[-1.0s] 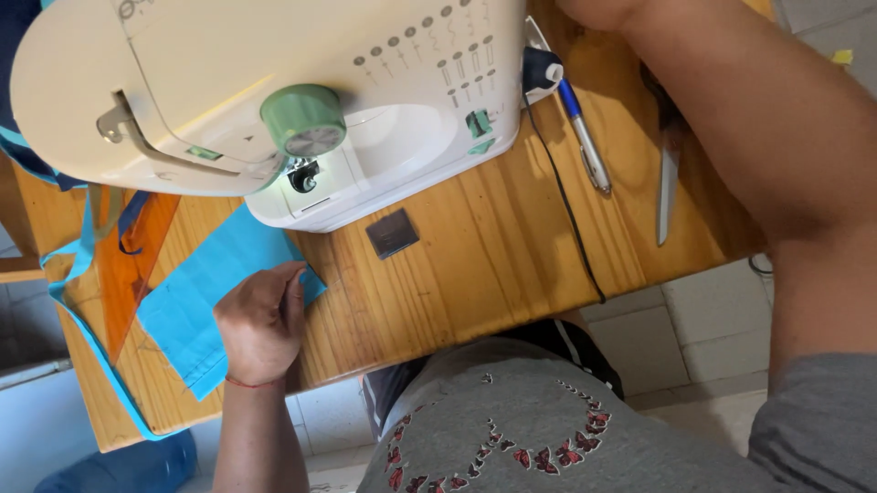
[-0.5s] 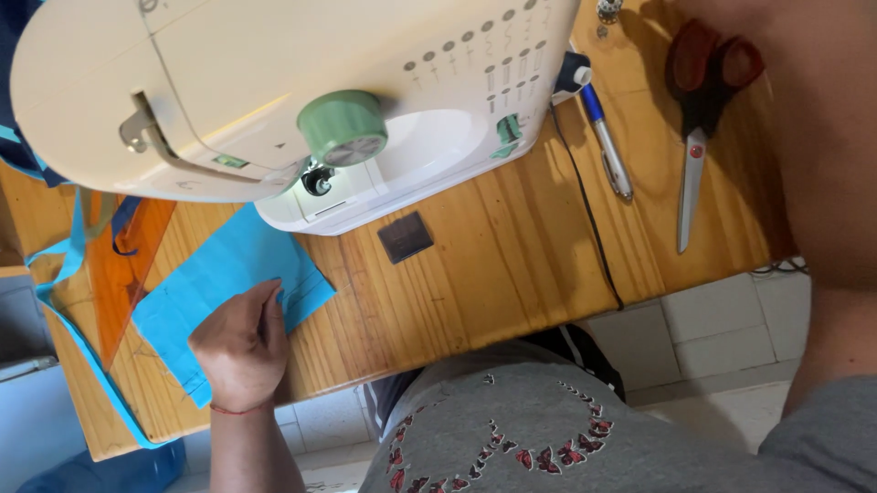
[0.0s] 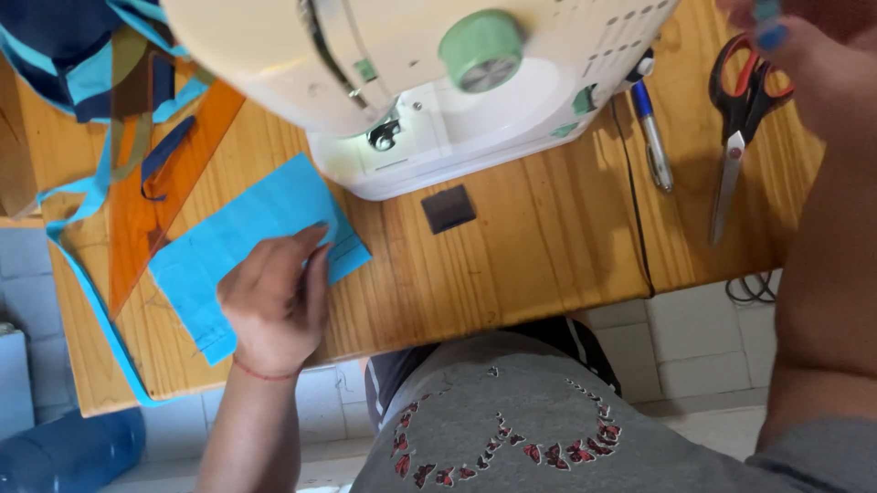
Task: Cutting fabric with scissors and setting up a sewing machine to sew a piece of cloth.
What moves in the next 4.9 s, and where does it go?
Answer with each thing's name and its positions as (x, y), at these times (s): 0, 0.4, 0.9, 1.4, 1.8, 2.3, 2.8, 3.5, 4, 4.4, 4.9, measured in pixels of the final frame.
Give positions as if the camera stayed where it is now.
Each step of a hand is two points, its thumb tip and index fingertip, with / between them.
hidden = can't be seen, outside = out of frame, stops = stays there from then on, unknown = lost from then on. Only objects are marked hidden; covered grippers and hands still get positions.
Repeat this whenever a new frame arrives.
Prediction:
small bobbin with turquoise thread: (766, 11) (545, 257) (375, 303) (316, 278) (356, 273) (400, 249) (409, 254) (409, 263) (446, 239) (435, 246) hidden
left hand: (324, 248)/(326, 233) (497, 277)/(508, 254) (387, 310)/(373, 296) (328, 295)/(319, 276) (350, 283)/(367, 263) (381, 280)/(378, 249) (351, 272)/(374, 261) (344, 283)/(368, 274) (344, 290)/(368, 282) (343, 294)/(369, 286) (359, 285)/(372, 288)
right hand: (776, 49)/(729, 40) (555, 263)/(531, 184) (455, 260)/(458, 253) (424, 248)/(414, 241) (418, 234)/(413, 202) (416, 241)/(418, 219) (425, 237)/(426, 217) (423, 244)/(426, 226) (438, 237)/(431, 226) (427, 246)/(440, 230) (414, 268)/(419, 258)

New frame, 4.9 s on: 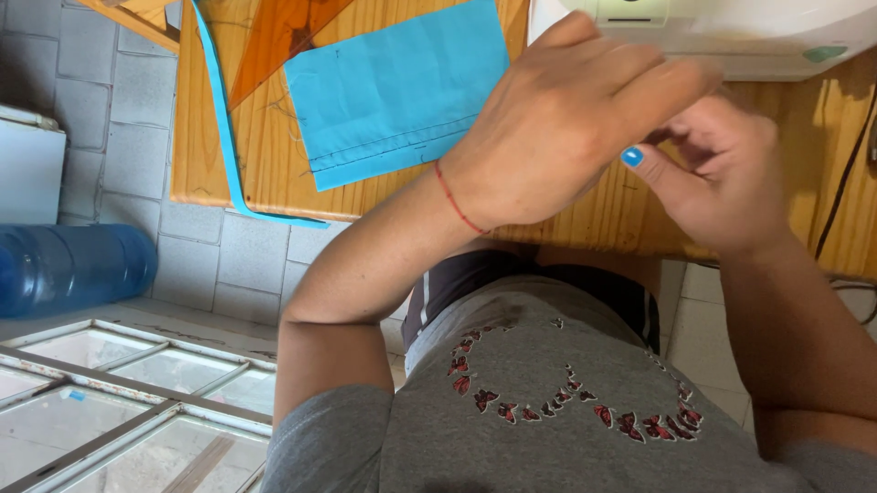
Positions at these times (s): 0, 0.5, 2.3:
left hand: (659, 98)/(692, 99) (700, 97)/(745, 20) outside/(618, 1)
right hand: (624, 143)/(630, 136) (610, 167)/(621, 130) outside

